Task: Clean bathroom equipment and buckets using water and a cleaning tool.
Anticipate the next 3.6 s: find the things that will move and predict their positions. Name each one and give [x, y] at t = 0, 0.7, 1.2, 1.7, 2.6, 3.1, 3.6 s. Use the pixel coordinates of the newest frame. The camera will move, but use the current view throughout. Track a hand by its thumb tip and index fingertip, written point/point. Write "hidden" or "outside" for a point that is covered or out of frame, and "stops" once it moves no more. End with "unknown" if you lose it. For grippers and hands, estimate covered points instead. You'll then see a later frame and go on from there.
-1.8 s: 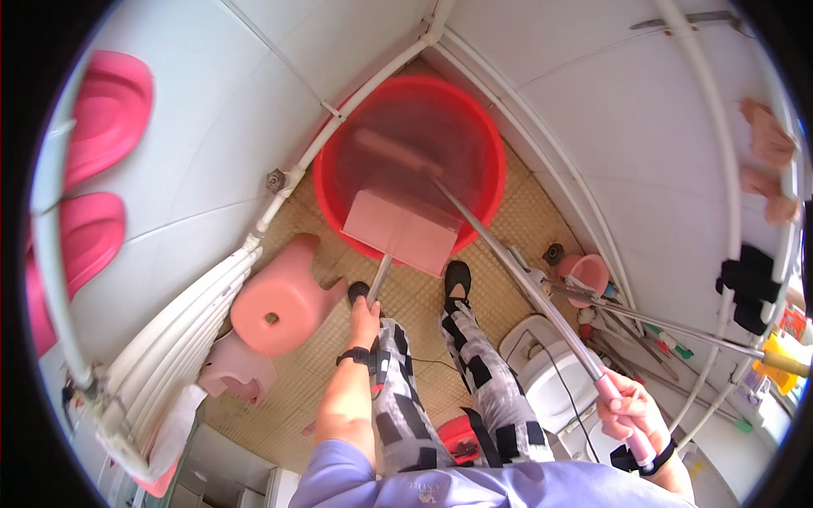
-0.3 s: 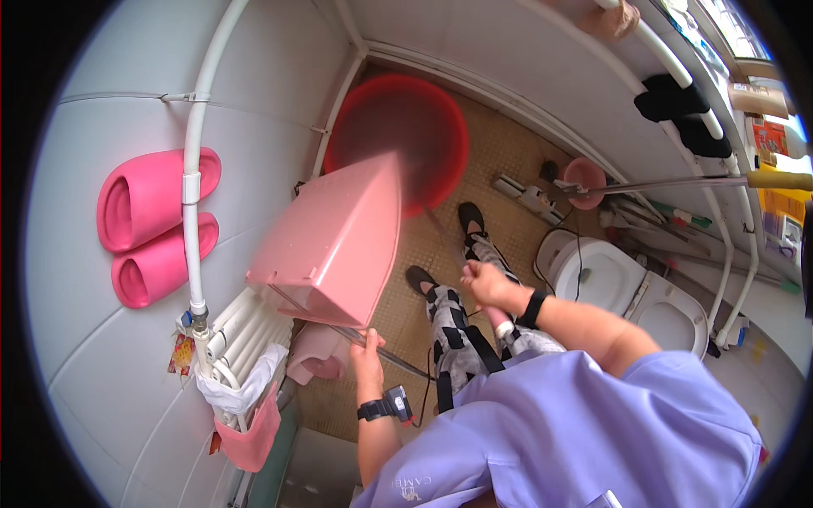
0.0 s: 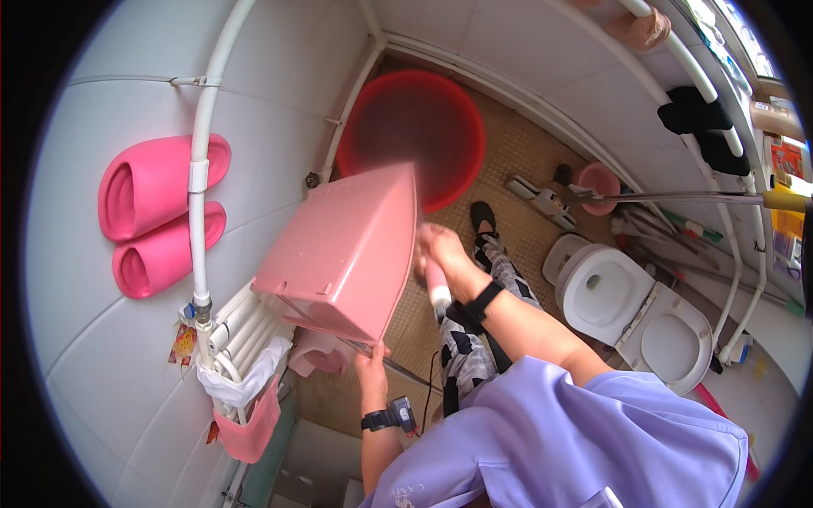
pink long-handled dustpan: [346, 254] [341, 266] [346, 282] [354, 286] [362, 298] [370, 300] [378, 295]
pink broom with metal handle: [423, 229] [517, 245] [536, 230] [460, 227] [523, 238] [527, 218] [467, 216]
left hand: [378, 340]/[381, 346] [374, 352]/[372, 357] [378, 367]/[378, 372] [393, 373]/[395, 379] [393, 379]/[394, 384] [394, 383]/[392, 387] [406, 378]/[404, 383]
right hand: [420, 231]/[420, 236] [576, 293]/[568, 292] [594, 278]/[586, 263] [475, 261]/[474, 256] [610, 295]/[592, 292] [592, 266]/[593, 262] [492, 249]/[495, 246]

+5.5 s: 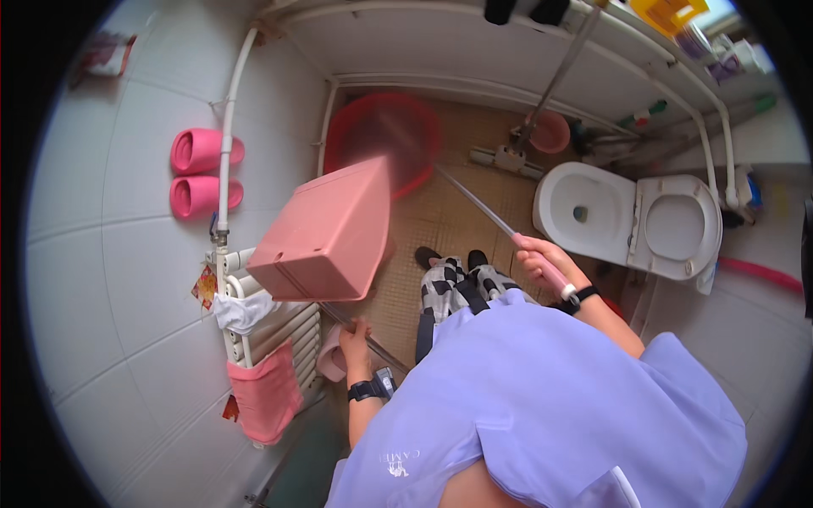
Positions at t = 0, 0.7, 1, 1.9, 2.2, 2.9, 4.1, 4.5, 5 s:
pink long-handled dustpan: [328, 236] [348, 249] [386, 265] [590, 328] [613, 324] [606, 307] [605, 276] stops
pink broom with metal handle: [480, 206] [451, 232] [476, 280] [620, 360] [640, 349] [627, 369] [639, 356] stops
left hand: [360, 319]/[359, 322] [344, 312]/[340, 318] [355, 317]/[351, 321] [506, 356]/[501, 357] [541, 342]/[536, 343] [559, 305]/[555, 301] [473, 361]/[465, 356] [460, 390]/[452, 386] [410, 315]/[407, 312]
right hand: [524, 238]/[523, 243] [488, 286]/[491, 293] [521, 370]/[520, 376] [635, 409]/[637, 408] [661, 390]/[659, 392] [649, 414]/[646, 405] [627, 446]/[618, 435] [622, 436]/[609, 430] [622, 400]/[611, 398]

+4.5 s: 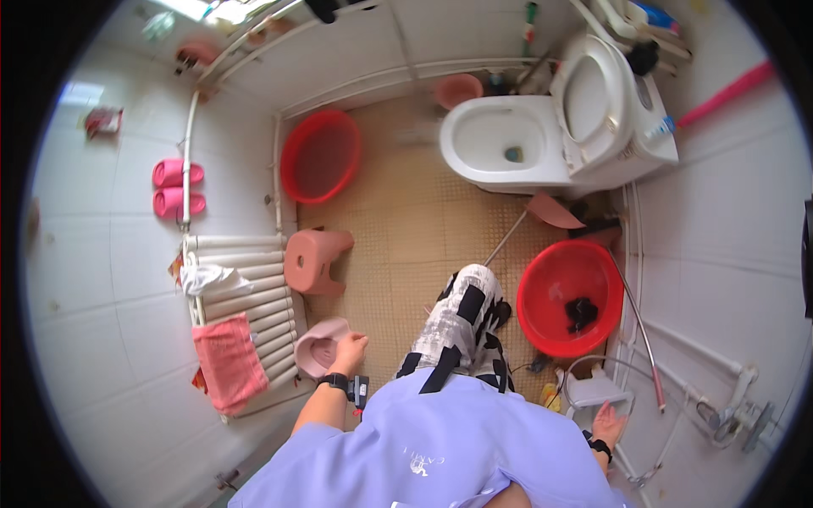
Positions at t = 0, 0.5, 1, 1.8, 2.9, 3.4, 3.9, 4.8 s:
red plastic basin: [320, 156] [320, 156] [320, 156] [320, 156] [324, 148] [356, 140] [424, 184] [471, 216]
left hand: [364, 338]/[361, 336] [300, 256]/[302, 256] [243, 207]/[249, 209] [290, 215]/[297, 222] [282, 194]/[288, 191] [285, 146]/[295, 147] [341, 141]/[351, 144] [385, 156]/[393, 161]
right hand: [627, 414]/[611, 408] [591, 349]/[580, 350] [427, 157]/[426, 168] [353, 116]/[359, 122] [378, 121]/[380, 127] [437, 159]/[433, 167] [505, 238]/[497, 243] [550, 275]/[540, 274]

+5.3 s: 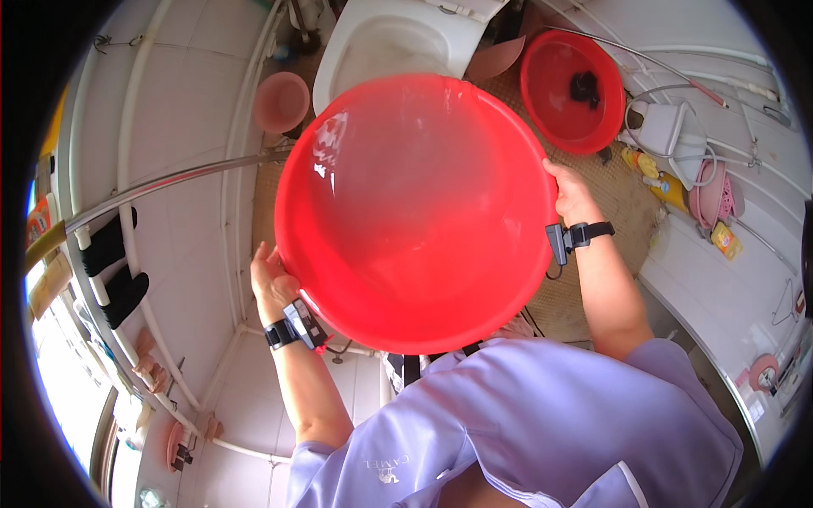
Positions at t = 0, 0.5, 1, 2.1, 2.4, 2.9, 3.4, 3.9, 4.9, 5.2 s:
red plastic basin: [417, 213] [415, 212] [405, 190] [353, 130] [357, 83] [332, 176] [338, 283] [398, 385] [507, 341] [497, 283]
left hand: [267, 243]/[290, 233] [229, 238]/[257, 233] [237, 252]/[254, 237] [235, 81]/[253, 29] [444, 4]/outside [191, 308]/[187, 193] [271, 440]/[261, 408] [364, 471]/[366, 473] [483, 414]/[482, 413] [475, 364]/[475, 360]
right hand: [545, 158]/[536, 162] [554, 166]/[543, 154] [549, 131]/[538, 124] [499, 159]/[497, 161] [464, 181]/[463, 183] [463, 225]/[462, 232] [563, 253]/[556, 245] [631, 312]/[628, 311] [674, 261]/[671, 260] [633, 232]/[632, 229]

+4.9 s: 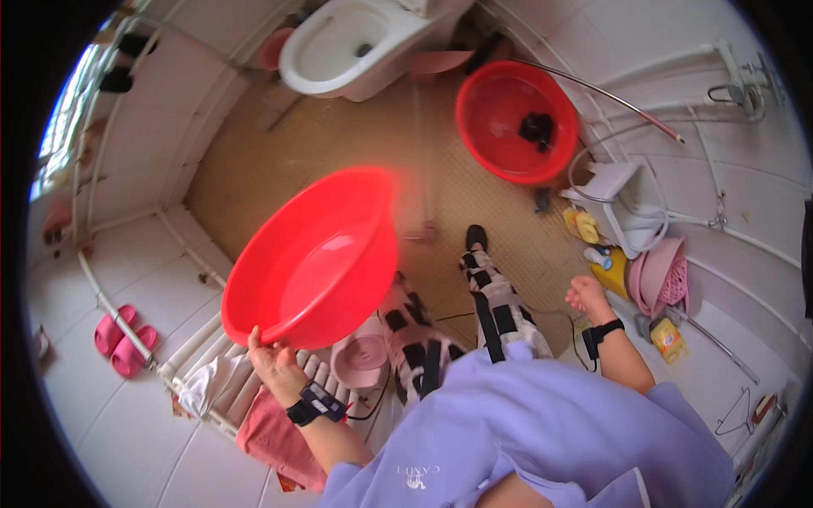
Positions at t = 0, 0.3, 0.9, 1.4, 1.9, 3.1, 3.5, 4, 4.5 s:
pink long-handled dustpan: [436, 62] [436, 62] [438, 63] [441, 64] [410, 120] [413, 170] [407, 168] [400, 171] [400, 171]
red plastic basin: [315, 260] [346, 231] [368, 207] [381, 189] [394, 167] stops
white corrugated hose: hidden hidden hidden hidden hidden [665, 230] [666, 232] [677, 236] [676, 262]
left hand: [252, 324]/[254, 324] [285, 291]/[288, 289] [346, 274]/[347, 269] [390, 251]/[390, 251] [408, 297]/[408, 294] [333, 223]/[315, 219] [350, 224]/[317, 210] [641, 215]/[636, 222] [617, 212]/[627, 224]
right hand: [572, 281]/[569, 283] [529, 250]/[530, 250] [421, 181]/[422, 182] [502, 203]/[507, 210] [496, 277]/[503, 278] [652, 254]/[651, 254] [655, 234]/[652, 236] [677, 264]/[678, 258] [710, 257]/[706, 249]

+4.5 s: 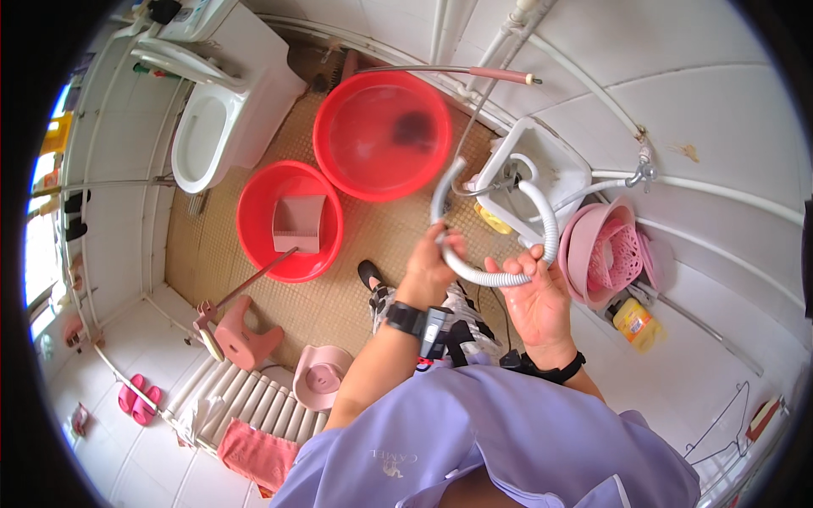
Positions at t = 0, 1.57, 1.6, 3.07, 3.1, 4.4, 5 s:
pink broom with metal handle: [432, 67] [432, 67] [432, 67] [373, 167] [372, 173] [326, 230] [330, 202]
white corrugated hose: [495, 278] [351, 236] [352, 237] [326, 262] [322, 264] [293, 296] [287, 298]
left hand: [434, 221]/[452, 231] [276, 264]/[276, 264] [275, 259]/[276, 259] [267, 270]/[276, 272] [264, 272]/[274, 273] [247, 296]/[269, 297] [242, 305]/[266, 307]
right hand: [546, 263]/[538, 252] [579, 117]/[591, 114] [574, 106]/[586, 106] [522, 274]/[508, 241] [521, 276]/[508, 245] [369, 288]/[363, 272] [361, 240]/[361, 232]

